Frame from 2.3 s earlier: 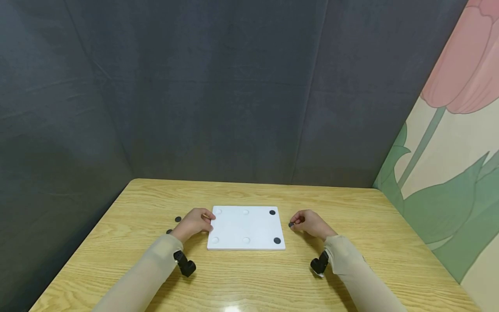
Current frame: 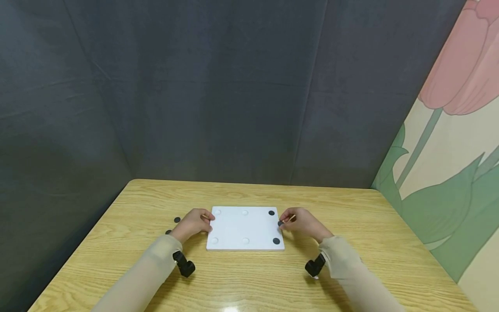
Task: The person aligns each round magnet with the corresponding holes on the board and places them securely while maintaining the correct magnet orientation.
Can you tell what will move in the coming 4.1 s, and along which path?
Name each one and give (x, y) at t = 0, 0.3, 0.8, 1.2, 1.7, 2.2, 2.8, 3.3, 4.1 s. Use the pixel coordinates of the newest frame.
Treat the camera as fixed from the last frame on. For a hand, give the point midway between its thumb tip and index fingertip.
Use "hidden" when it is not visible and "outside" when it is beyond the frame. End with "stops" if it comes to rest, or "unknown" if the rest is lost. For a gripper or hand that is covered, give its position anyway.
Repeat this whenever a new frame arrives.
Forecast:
round black magnet: (280, 223) (275, 224) (268, 227) (260, 229) (251, 232) (246, 237) (245, 238) stops
right hand: (286, 225) (282, 226) (275, 229) (267, 230) (257, 234) (252, 238) stops

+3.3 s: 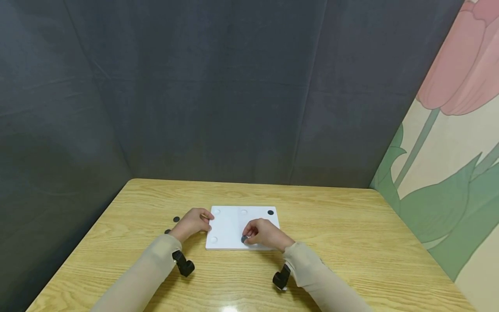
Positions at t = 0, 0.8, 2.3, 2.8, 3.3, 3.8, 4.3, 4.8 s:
right hand: (250, 240) (250, 241) (255, 234) (270, 224) (283, 222) (285, 224) stops

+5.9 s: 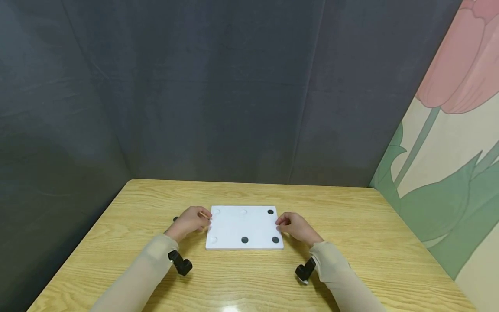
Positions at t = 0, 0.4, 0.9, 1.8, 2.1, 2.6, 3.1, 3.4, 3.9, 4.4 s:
left hand: (216, 220) (208, 211) (195, 205) (177, 213) (173, 216) (172, 223) (172, 227) (172, 229) (172, 232) (172, 233)

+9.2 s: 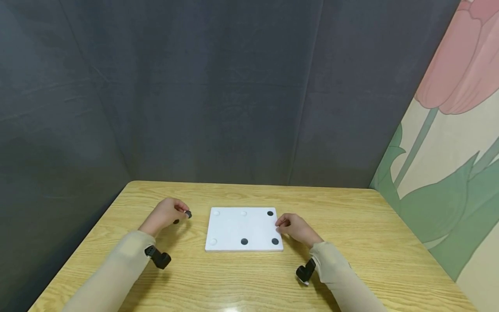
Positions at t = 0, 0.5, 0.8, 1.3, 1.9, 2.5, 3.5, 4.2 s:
round black magnet: (188, 212) (205, 206) (213, 202) (227, 200) (239, 205) (243, 208) (244, 211) (244, 213)
left hand: (194, 215) (210, 208) (219, 203) (232, 202) (245, 207) (249, 210) stops

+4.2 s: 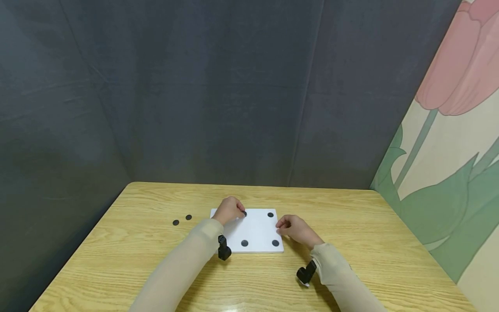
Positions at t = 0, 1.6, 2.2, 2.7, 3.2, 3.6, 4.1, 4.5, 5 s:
left hand: (250, 215) (250, 216) (250, 214) (244, 210) (234, 207) (223, 207) (196, 206) (180, 211) (179, 218)

